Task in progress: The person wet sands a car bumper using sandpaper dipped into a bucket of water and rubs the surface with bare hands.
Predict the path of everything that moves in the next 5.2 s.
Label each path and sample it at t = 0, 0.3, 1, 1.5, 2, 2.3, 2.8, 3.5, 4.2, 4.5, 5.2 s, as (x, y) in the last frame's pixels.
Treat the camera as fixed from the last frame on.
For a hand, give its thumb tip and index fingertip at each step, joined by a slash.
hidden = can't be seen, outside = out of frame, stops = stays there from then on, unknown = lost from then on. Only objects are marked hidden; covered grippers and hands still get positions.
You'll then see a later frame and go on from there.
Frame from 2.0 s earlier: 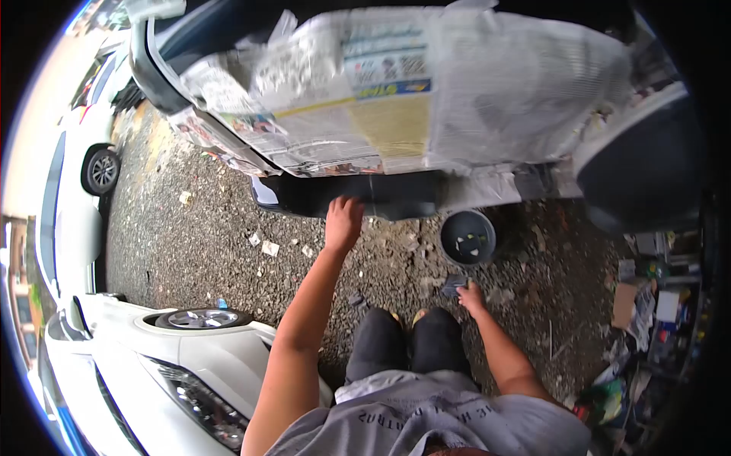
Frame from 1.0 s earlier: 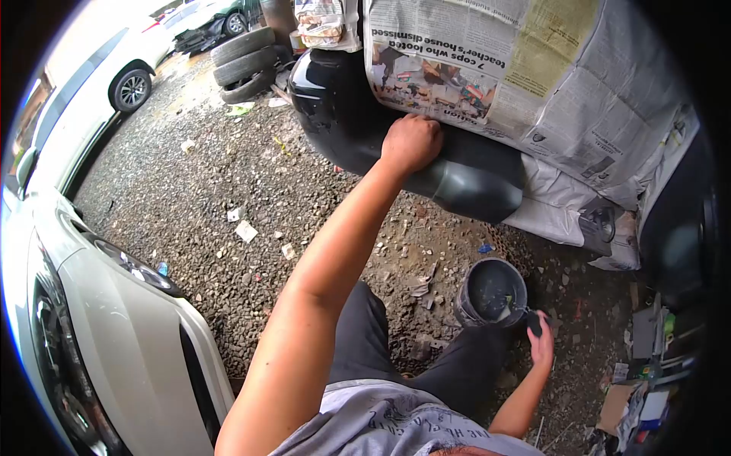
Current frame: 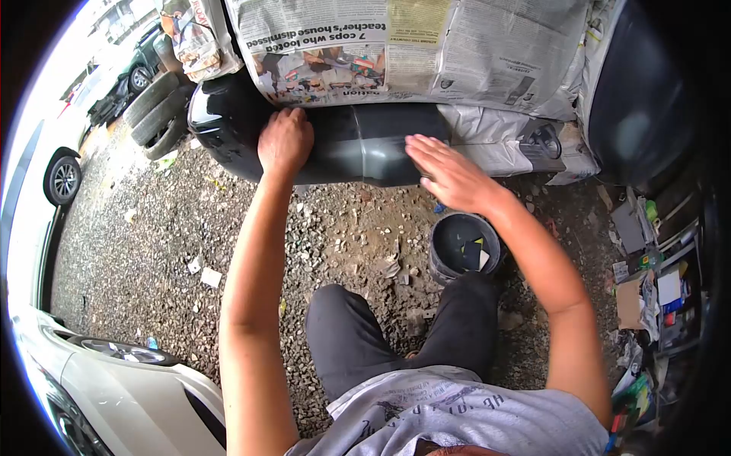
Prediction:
dark grey folded sandpaper with yellow backing: (425, 165) (419, 165) (406, 163) (396, 162) (408, 161) (379, 170) (362, 153) (372, 176) (398, 175) (409, 175) (432, 184)
right hand: (420, 180)/(407, 143) (422, 173)/(410, 146) (383, 175)/(372, 150) (401, 173)/(387, 152) (406, 171)/(395, 148) (376, 182)/(374, 154) (356, 167)/(361, 135) (363, 184)/(367, 151) (393, 172)/(399, 141) (398, 177)/(419, 151) (424, 153)/(446, 141)

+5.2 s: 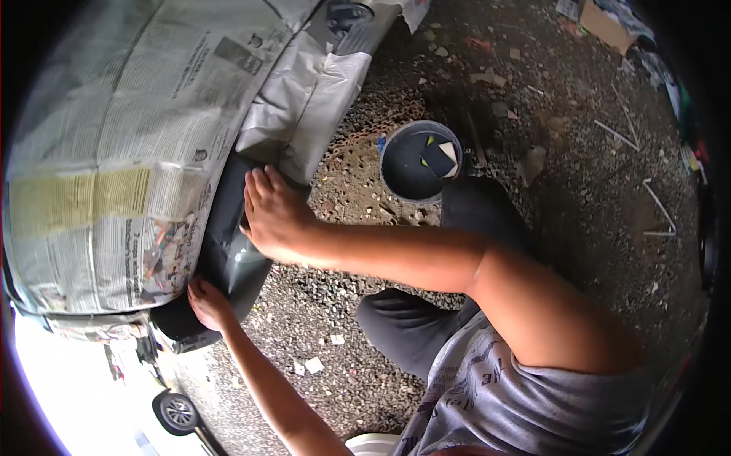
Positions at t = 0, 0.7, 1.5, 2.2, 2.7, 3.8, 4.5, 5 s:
dark grey folded sandpaper with yellow backing: (274, 239) (289, 229) (251, 213) (248, 269) hidden (241, 285) (220, 293) (226, 311)
left hand: (199, 281)/(197, 278) (199, 280)/(195, 279) (201, 280)/(195, 278) (202, 280)/(196, 277) (198, 281)/(194, 280) (199, 287)/(194, 283) (197, 289)/(194, 286) (183, 291)/(183, 286)
right hand: (247, 225)/(250, 185) (287, 243)/(279, 194) (246, 219)/(253, 179) (247, 281)/(236, 243) (257, 279)/(236, 253) (248, 298)/(226, 278) (231, 306)/(213, 286) (237, 320)/(223, 298)

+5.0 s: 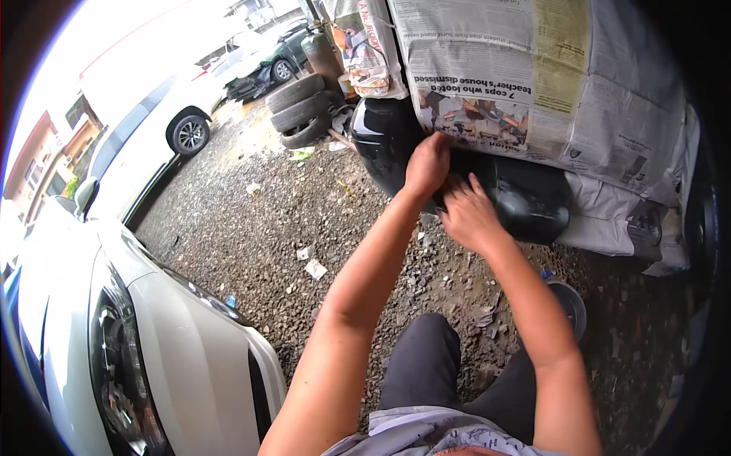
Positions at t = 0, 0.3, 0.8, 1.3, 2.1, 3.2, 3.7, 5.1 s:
dark grey folded sandpaper with yellow backing: (443, 196) (446, 198) (451, 201) (456, 204) (490, 195) (464, 199) (482, 219) (525, 212)
left hand: (448, 143)/(450, 142) (403, 104)/(393, 88) (400, 95)/(369, 69) (396, 97)/(371, 70) (392, 98)/(371, 71) (387, 99)/(367, 71) stops
right hand: (442, 212)/(453, 190) (446, 206)/(459, 186) (426, 199)/(437, 181) (449, 205)/(458, 181) (477, 198)/(490, 179) (455, 212)/(466, 183) (476, 236)/(476, 198) (508, 234)/(509, 203)

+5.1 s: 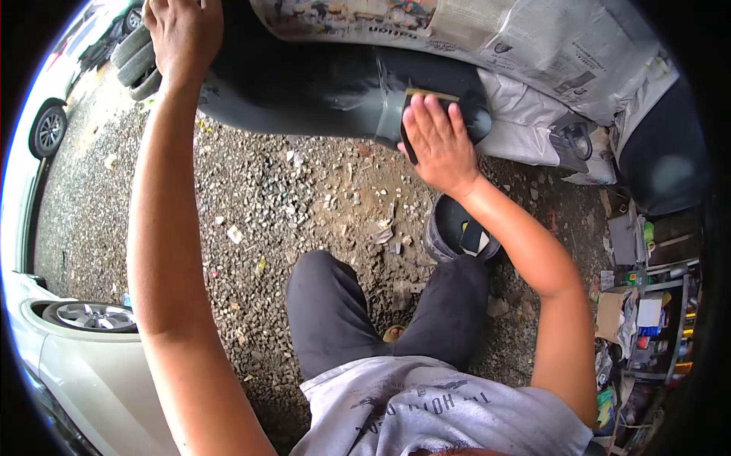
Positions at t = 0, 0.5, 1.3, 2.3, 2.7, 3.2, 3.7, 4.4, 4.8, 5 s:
dark grey folded sandpaper with yellow backing: (427, 119) (416, 146) (402, 152) (408, 160) (410, 163) (429, 196) (439, 217) (379, 180) (412, 150) (403, 159)
left hand: outside outside outside outside outside (305, 32)/(283, 2) (424, 198)/(402, 163) (401, 196)/(369, 168) (417, 176)/(402, 136) (415, 183)/(394, 143)
right hand: (403, 147)/(404, 108) (418, 163)/(400, 121) (410, 158)/(387, 134) unknown

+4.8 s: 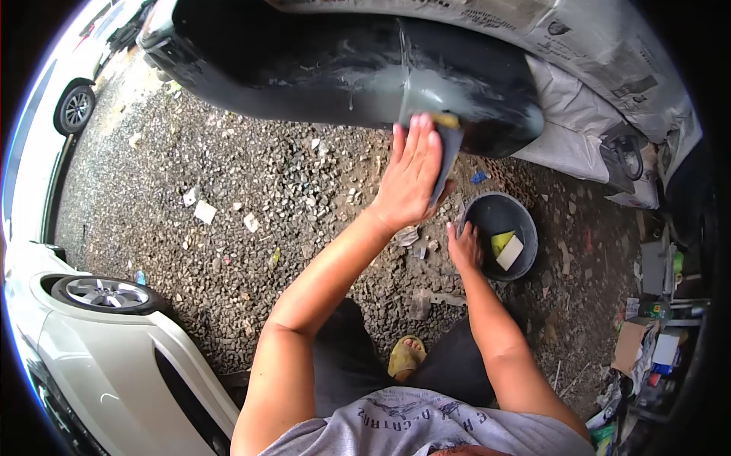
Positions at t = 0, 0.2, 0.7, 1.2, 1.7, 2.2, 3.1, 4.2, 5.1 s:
dark grey folded sandpaper with yellow backing: (442, 148) (431, 158) (437, 150) (440, 134) (426, 151) (442, 132) hidden (443, 133) (417, 132)
left hand: (447, 180)/(430, 129) (444, 189)/(421, 137) (450, 181)/(421, 134) (449, 160)/(432, 108) (431, 168)/(424, 127) (446, 154)/(429, 109) (446, 265)/(444, 236) (444, 237)/(441, 211) (434, 225)/(430, 203)

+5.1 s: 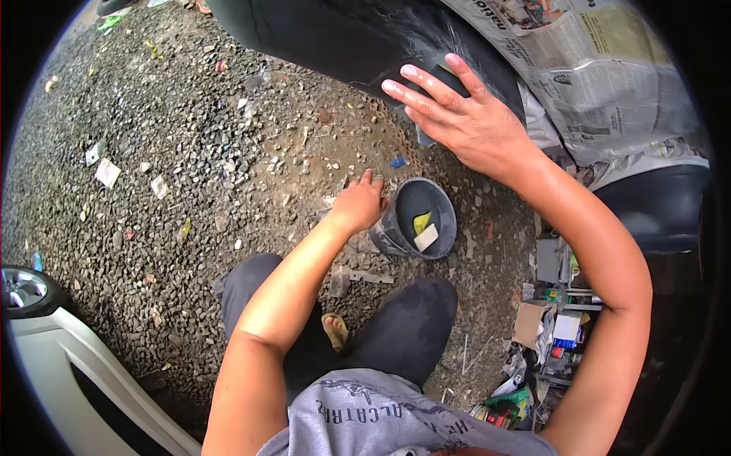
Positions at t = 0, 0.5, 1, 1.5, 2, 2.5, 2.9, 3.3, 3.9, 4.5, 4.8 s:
dark grey folded sandpaper with yellow backing: (434, 114) (465, 93) (436, 105) (470, 108) (482, 101) (533, 105) (489, 78) (476, 63) (474, 71) (473, 69) (490, 76)
right hand: (435, 123)/(414, 107) (459, 120)/(440, 103) (441, 124)/(415, 105) (480, 120)/(449, 100) (481, 116)/(453, 95) (534, 111)/(525, 84) (474, 89)/(492, 77) (464, 82)/(480, 64) (476, 96)/(485, 64) (474, 91)/(484, 53) (471, 87)/(472, 63)

